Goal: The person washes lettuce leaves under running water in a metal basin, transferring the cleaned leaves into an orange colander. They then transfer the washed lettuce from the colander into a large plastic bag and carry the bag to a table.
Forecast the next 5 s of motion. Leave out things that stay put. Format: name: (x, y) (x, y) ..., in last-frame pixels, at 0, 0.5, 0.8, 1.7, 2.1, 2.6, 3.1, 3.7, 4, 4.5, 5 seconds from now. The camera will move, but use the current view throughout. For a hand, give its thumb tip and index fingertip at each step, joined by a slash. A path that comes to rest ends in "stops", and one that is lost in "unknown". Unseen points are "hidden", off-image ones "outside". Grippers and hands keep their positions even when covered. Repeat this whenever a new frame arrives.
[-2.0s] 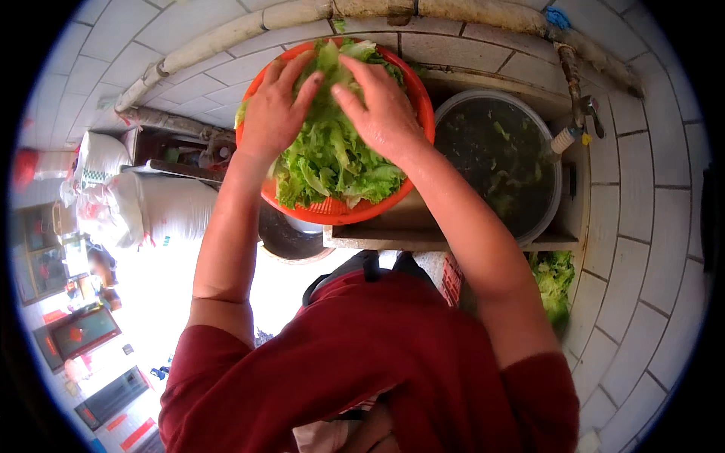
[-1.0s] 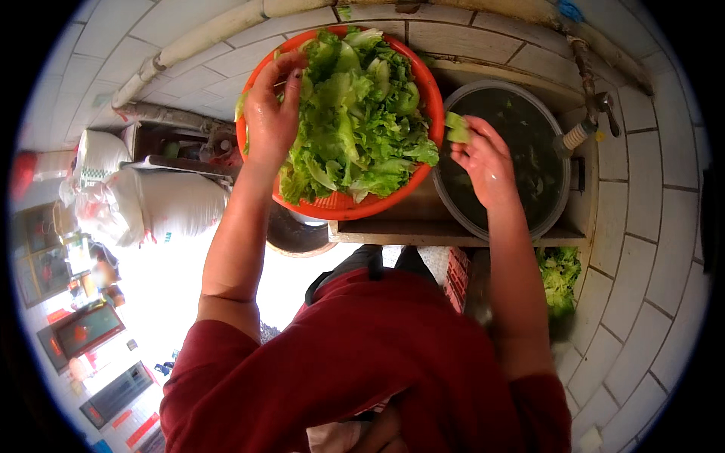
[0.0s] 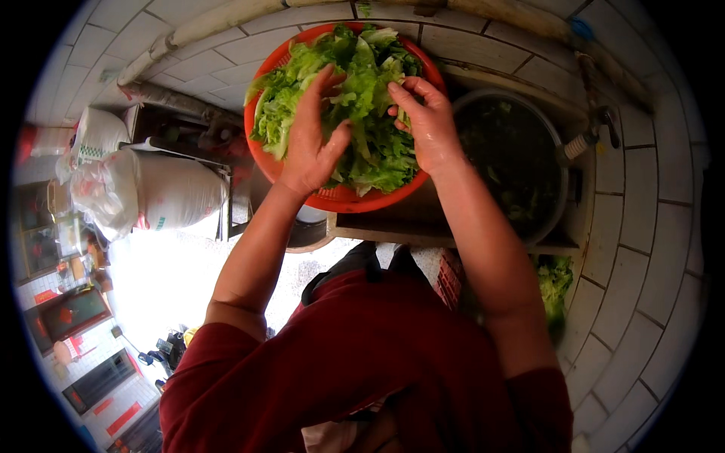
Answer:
torn lettuce leaf scrap: (402, 111) (443, 121) hidden hidden hidden hidden hidden hidden hidden hidden hidden
handful of wet lettuce bits: hidden hidden hidden hidden hidden (490, 152) (507, 181) (417, 55) hidden hidden hidden
left hand: (357, 116)/(338, 77) (344, 88)/(352, 92) (317, 103)/(318, 62) (469, 205)/(462, 200) (481, 151)/(476, 143) (432, 165)/(433, 156) (474, 189)/(469, 186) (390, 156)/(377, 114) (308, 165)/(302, 128) (287, 118)/(283, 106) (284, 112)/(281, 104)
right hand: (389, 85)/(391, 88) (451, 118)/(444, 112) (544, 252)/(548, 241) (461, 223)/(462, 217) (537, 158)/(544, 153) (493, 156)/(491, 154) (511, 172)/(504, 179) (390, 56)/(395, 41) (356, 75)/(359, 47) (491, 151)/(499, 133) (450, 147)/(449, 132)

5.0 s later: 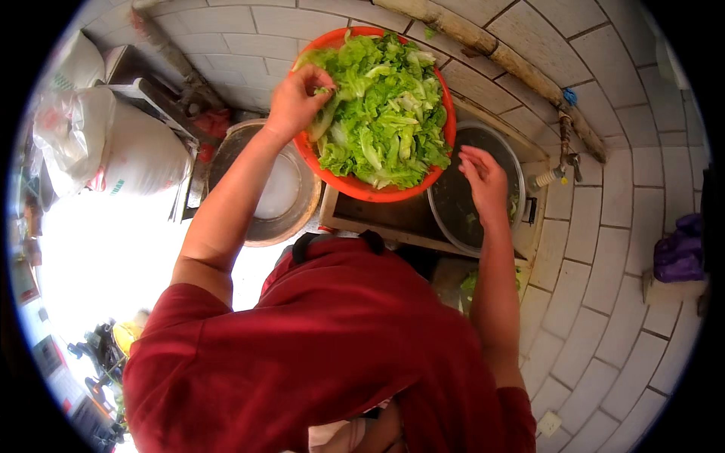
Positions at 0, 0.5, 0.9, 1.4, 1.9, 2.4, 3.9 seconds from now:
pale lettuce trimmings: hidden hidden hidden (352, 118) (363, 125) (381, 105) (424, 122)
left hand: (327, 92)/(326, 83) (318, 112)/(316, 88) (328, 126)/(318, 91) (345, 128)/(344, 117) (354, 133)/(357, 123) (334, 137)/(338, 108) (368, 139)/(369, 134)
right hand: (466, 161)/(465, 150) (373, 119)/(379, 109) (352, 113)/(355, 101) (357, 116)/(357, 115) (371, 120)/(372, 118) (370, 104)/(382, 100) (424, 109)/(423, 106)

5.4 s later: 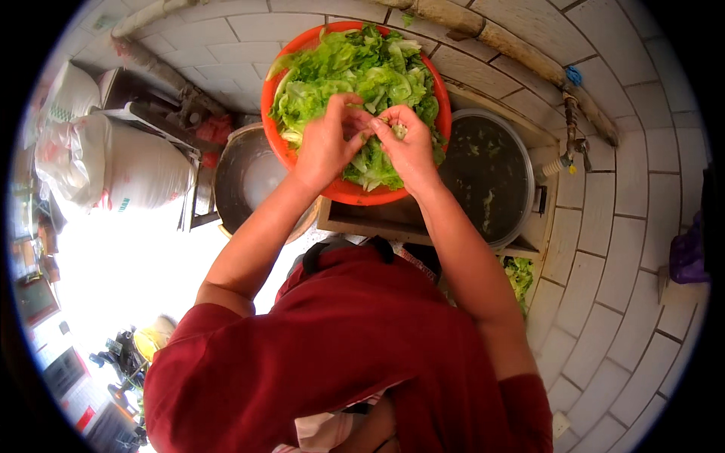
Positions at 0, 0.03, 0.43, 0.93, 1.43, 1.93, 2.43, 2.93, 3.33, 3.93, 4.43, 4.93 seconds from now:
pale lettuce trimmings: (391, 128) (388, 128) (471, 185) hidden hidden hidden hidden hidden hidden hidden hidden hidden
left hand: (363, 127)/(360, 107) (363, 129)/(360, 109) (360, 115)/(362, 102) (409, 76)/(404, 66) (397, 87)/(399, 77) (394, 92)/(398, 86) (406, 96)/(404, 77) (402, 91)/(401, 83) (409, 97)/(405, 80) (407, 97)/(404, 87) (404, 96)/(404, 85) (413, 94)/(406, 87)
right hand: (376, 118)/(379, 120) (377, 119)/(379, 122) (476, 182)/(474, 183) (506, 248)/(511, 239) (434, 111)/(436, 99) (434, 77)/(429, 81) (413, 83)/(415, 80) (413, 88)/(417, 82) (421, 83)/(418, 84) (414, 91)/(419, 84) (437, 83)/(432, 84) (440, 91)/(435, 91)

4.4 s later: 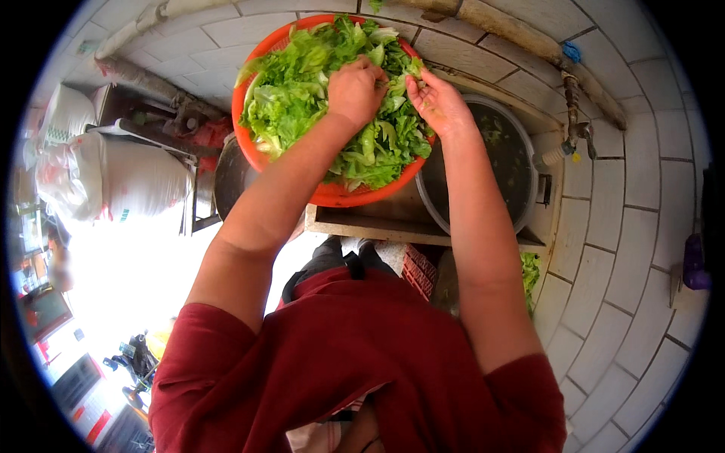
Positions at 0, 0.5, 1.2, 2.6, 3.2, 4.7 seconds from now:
large clear plastic bag with lettuce: hidden hidden hidden hidden (469, 407) (463, 379)
left hand: (383, 87)/(382, 76) (393, 84)/(386, 77) (344, 48)/(353, 56) (265, 99)/(245, 77) (292, 132)/(287, 98) (479, 379)/(474, 374)
right hand: (418, 70)/(413, 72) (419, 78)/(414, 78) (525, 261)/(530, 253) (455, 241)/(456, 235) (432, 282)/(435, 282) (477, 397)/(476, 397)

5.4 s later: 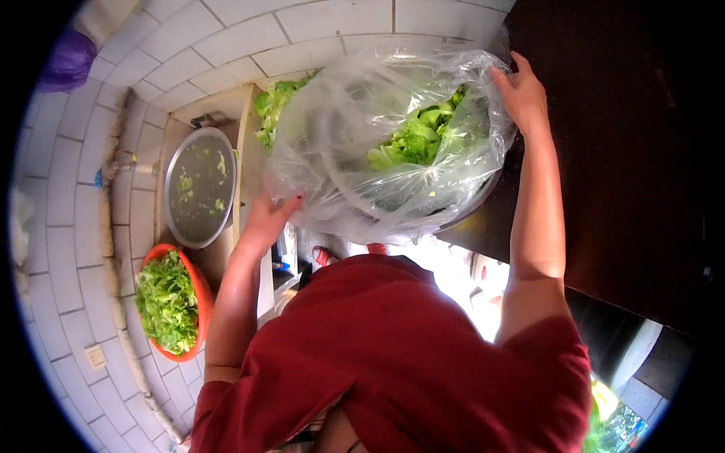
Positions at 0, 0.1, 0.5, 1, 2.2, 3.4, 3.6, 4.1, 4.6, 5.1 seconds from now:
orange plastic colander: (176, 302) (176, 302) (176, 302) (176, 302) (176, 302) (174, 306) (175, 307) (167, 314) (154, 332) (216, 392)
heap of washed lettuce leaves: (168, 302) (168, 302) (168, 302) (168, 302) (168, 302) (173, 305) (175, 303) (169, 304) (165, 309) (255, 381)
large clear plastic bag with lettuce: (391, 145) (393, 149) (416, 156) (428, 146) (403, 154) stops
left hand: (295, 191)/(285, 178) (292, 183)/(271, 164) (389, 154)/(392, 121) (435, 73)/(392, 60) (277, 254)/(277, 241) (198, 345)/(202, 339) (200, 345)/(203, 341) (195, 362)/(198, 352) (162, 345)/(170, 332) (239, 157)/(253, 150)
right hand: (498, 66)/(515, 53) (497, 74)/(515, 53) (468, 196)/(474, 183) (430, 164)/(435, 129) (435, 133)/(435, 111) (203, 289)/(212, 293) (207, 292)/(212, 294) (216, 309)/(215, 305) (246, 397)/(249, 378) outside

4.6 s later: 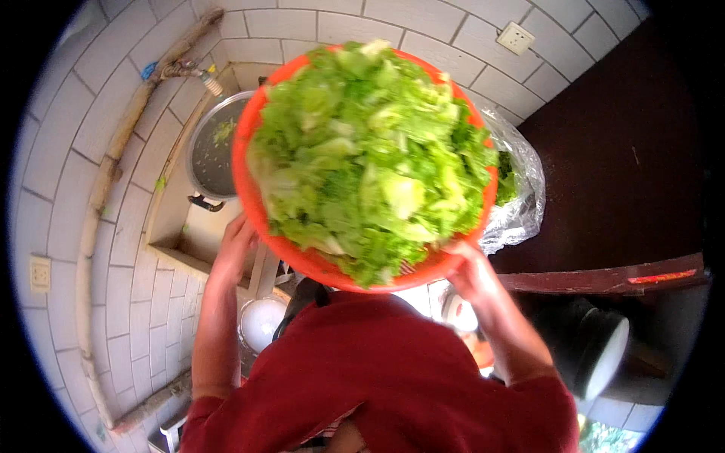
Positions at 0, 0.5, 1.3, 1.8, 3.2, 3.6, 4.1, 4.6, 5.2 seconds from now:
orange plastic colander: (365, 169) (473, 210) (472, 209) (481, 208) (541, 228) (522, 205) (497, 179) (508, 171) (564, 187)
heap of washed lettuce leaves: (369, 162) (487, 210) (486, 214) (482, 211) (480, 209) (464, 202) stops
large clear plastic bag with lettuce: (510, 187) (510, 187) (475, 118) (507, 115) (508, 222) (498, 236) (501, 266) (524, 275) (509, 236)
left hand: (257, 217)/(267, 210) (416, 116)/(396, 118) (471, 112)/(466, 83) (502, 105)/(496, 87) (620, 151)/(615, 104) (566, 138)/(586, 103) (527, 108)/(510, 108) (542, 87)/(537, 91) (526, 86)/(530, 90)
right hand: (447, 247)/(435, 240) (512, 317)/(505, 308) (488, 317)/(486, 307) (497, 299)/(489, 289) (555, 161)/(560, 158) (542, 242)/(545, 244) (575, 248)/(568, 244) (595, 255)/(591, 248) (559, 251)/(607, 245)

